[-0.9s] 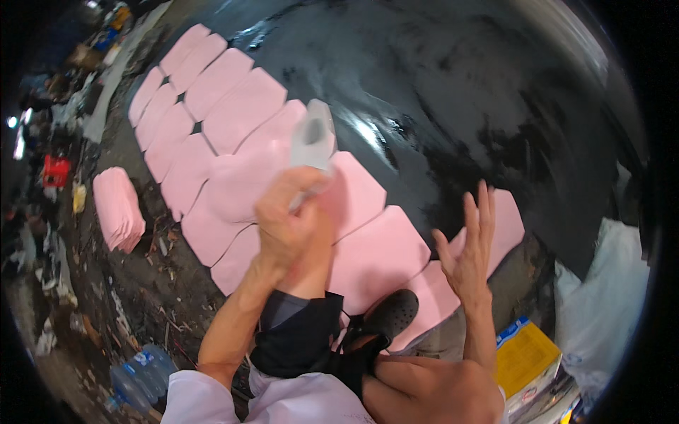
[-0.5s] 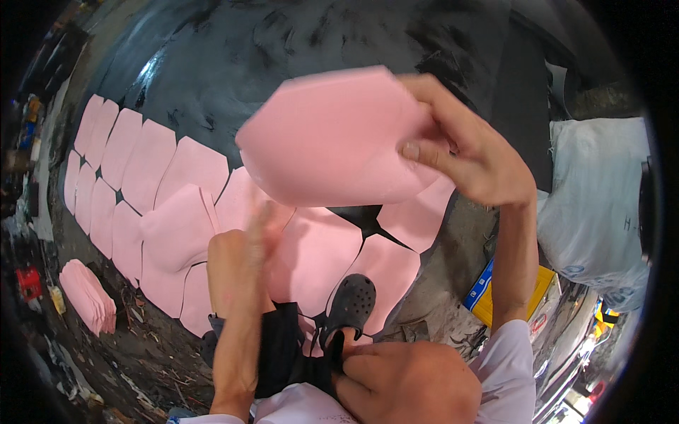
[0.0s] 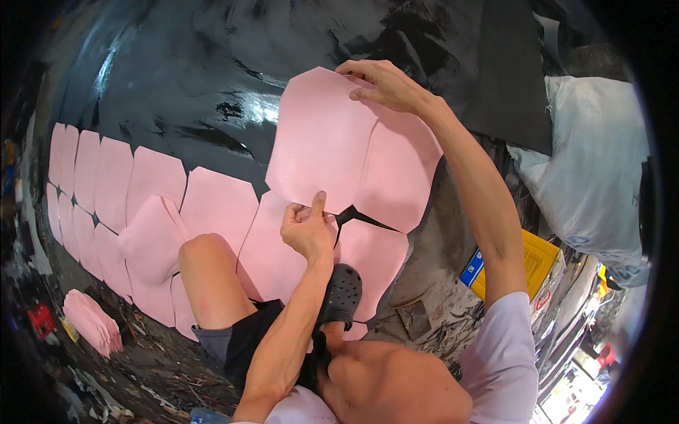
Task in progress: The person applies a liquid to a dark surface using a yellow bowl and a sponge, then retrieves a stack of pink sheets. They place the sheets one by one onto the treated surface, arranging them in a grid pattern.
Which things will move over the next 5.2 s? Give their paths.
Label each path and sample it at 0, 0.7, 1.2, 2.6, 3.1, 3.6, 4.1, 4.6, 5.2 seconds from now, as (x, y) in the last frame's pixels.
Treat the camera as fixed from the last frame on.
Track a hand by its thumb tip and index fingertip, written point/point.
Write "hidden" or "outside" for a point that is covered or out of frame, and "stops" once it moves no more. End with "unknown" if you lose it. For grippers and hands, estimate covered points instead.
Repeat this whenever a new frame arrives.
pink sheet: (152, 240) (152, 240) (152, 240) (162, 103) (242, 117) (242, 115) (241, 116) (240, 110) (240, 110)
pink sheet: hidden hidden hidden (157, 243) (157, 243) (157, 243) (157, 243) (191, 222) (140, 206)
left hand: (322, 192)/(314, 204) (321, 190)/(299, 201) (296, 210)/(281, 186) (134, 215)/(165, 171) (233, 170)/(230, 174) (238, 169)/(227, 174) (235, 175)/(219, 152) (164, 245)/(154, 248) (125, 226)/(108, 221)
right hand: (352, 92)/(336, 69) (353, 90)/(340, 69) (322, 92)/(325, 60) (168, 83)/(149, 21) (257, 67)/(250, 52) (265, 67)/(258, 48) (236, 95)/(227, 71) (254, 205)/(250, 167) (278, 218)/(289, 195)

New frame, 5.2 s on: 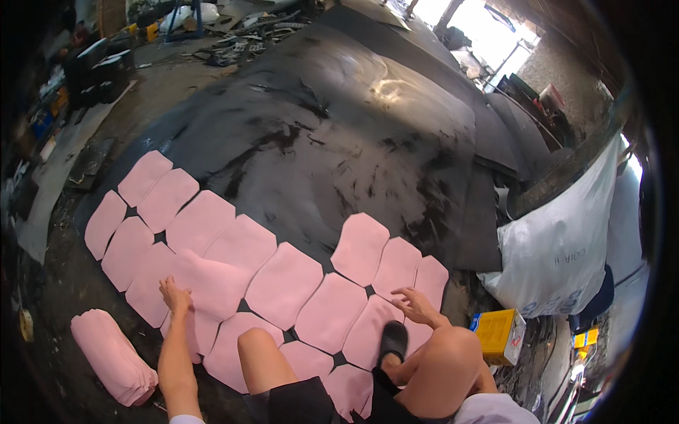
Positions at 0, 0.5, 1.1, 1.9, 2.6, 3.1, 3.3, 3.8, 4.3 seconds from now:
pink sheet: (210, 284) (195, 289) (227, 282) (301, 258) (320, 216) stops
pink sheet: hidden hidden (188, 277) (204, 273) (204, 273) (204, 273) (204, 273) (213, 267) (254, 244)
left hand: (190, 293)/(171, 278) (172, 295)/(154, 288) (202, 287)/(192, 278) (279, 294)/(265, 296) (315, 254)/(311, 262) (315, 256)/(302, 262) (317, 259)/(301, 244) (203, 263)/(182, 255) (255, 263)/(250, 249)
right hand: (392, 301)/(392, 293) (280, 276)/(275, 268) (251, 305)/(244, 303) (330, 232)/(322, 232) (341, 200)/(338, 193) (342, 205)/(338, 196) (348, 195)/(347, 181) (314, 214)/(315, 195) (283, 227)/(259, 220)

